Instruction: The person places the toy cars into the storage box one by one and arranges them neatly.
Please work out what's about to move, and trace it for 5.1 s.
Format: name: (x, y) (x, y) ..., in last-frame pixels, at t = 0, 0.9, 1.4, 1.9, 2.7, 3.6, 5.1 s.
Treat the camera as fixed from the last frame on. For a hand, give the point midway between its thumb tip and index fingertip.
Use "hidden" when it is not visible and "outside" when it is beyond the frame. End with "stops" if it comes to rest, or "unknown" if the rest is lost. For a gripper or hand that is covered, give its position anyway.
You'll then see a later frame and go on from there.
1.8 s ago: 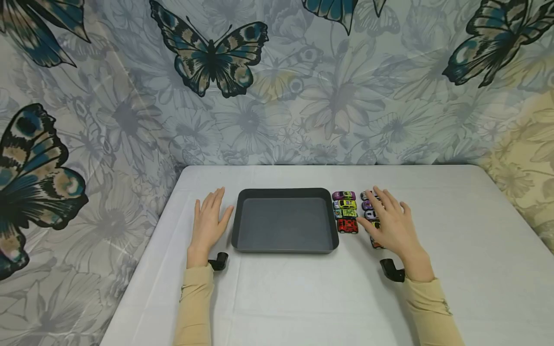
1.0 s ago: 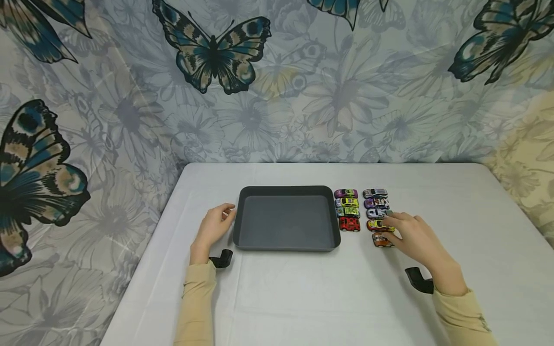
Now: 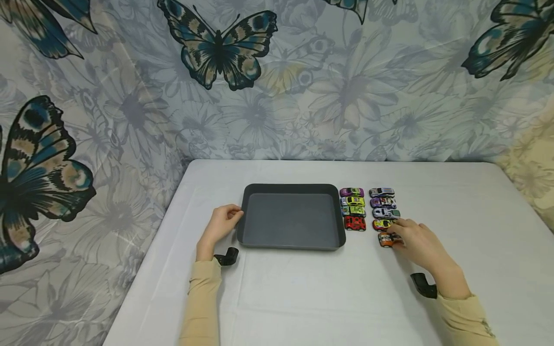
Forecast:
orange and white toy car: (390, 239) (386, 233) (376, 214) (351, 196) (307, 190) (279, 194) (259, 197)
right hand: (400, 240) (396, 235) (386, 216) (359, 197) (314, 192) (284, 196) (266, 197)

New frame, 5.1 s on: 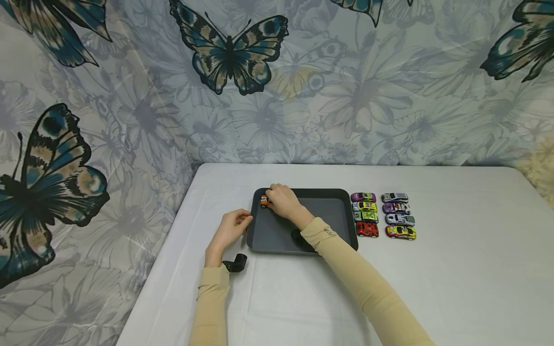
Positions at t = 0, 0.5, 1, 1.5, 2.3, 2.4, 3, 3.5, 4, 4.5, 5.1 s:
right hand: (275, 201) (275, 201) (276, 199) (287, 190) (355, 188) (368, 192) (406, 221) (415, 233) stops

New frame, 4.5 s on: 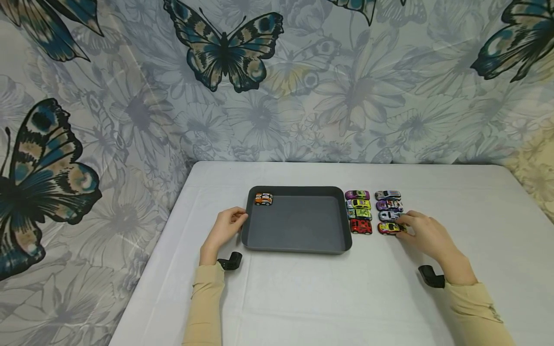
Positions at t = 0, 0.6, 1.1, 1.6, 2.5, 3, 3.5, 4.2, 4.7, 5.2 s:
yellow toy car with red trim: (391, 228) (392, 225) (382, 209) (349, 200) (292, 203) (276, 203) (265, 206) stops
right hand: (405, 229) (407, 227) (394, 212) (361, 202) (303, 206) (286, 206) (277, 209) (272, 210) (271, 210) (279, 200)

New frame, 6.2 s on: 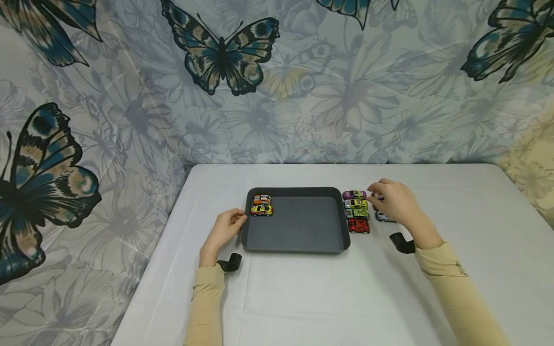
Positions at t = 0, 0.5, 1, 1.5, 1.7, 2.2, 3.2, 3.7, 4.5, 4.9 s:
white and silver toy car: (386, 216) (386, 216) (390, 216) (390, 215) (389, 215) (390, 213) (354, 196) (324, 200) (287, 210) (276, 215)
right hand: (377, 196) (397, 211) (405, 217) (404, 217) (404, 217) (405, 217) (368, 198) (336, 201) (299, 213) (288, 216)

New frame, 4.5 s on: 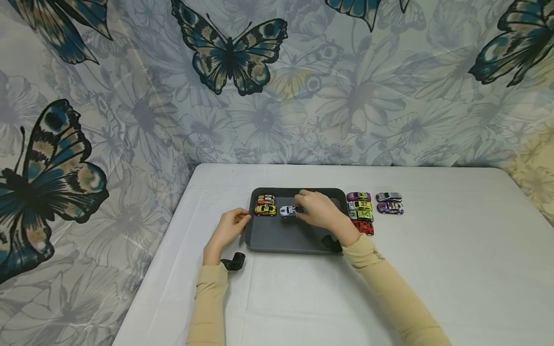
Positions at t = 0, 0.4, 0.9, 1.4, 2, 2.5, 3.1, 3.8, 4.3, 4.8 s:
white and silver toy car: (292, 210) (281, 215) (271, 218) (267, 219) stops
right hand: (303, 213) (292, 216) (283, 218) (278, 219) (275, 221) (274, 222) (274, 222) (327, 187) (380, 193) (407, 204)

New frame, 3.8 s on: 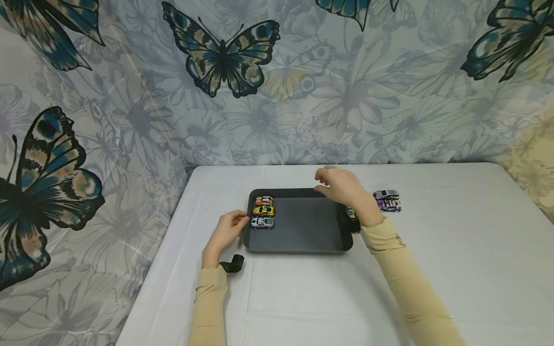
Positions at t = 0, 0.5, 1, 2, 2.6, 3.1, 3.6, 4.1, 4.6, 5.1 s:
purple and white toy car: (389, 205) (389, 205) (389, 205) (387, 204) (387, 201) (376, 194) (343, 197) (300, 211) (273, 223) (262, 229)
right hand: (323, 187) (376, 191) (404, 202) (403, 205) (403, 204) (392, 197) (356, 201) (312, 213) (286, 226) (276, 232)

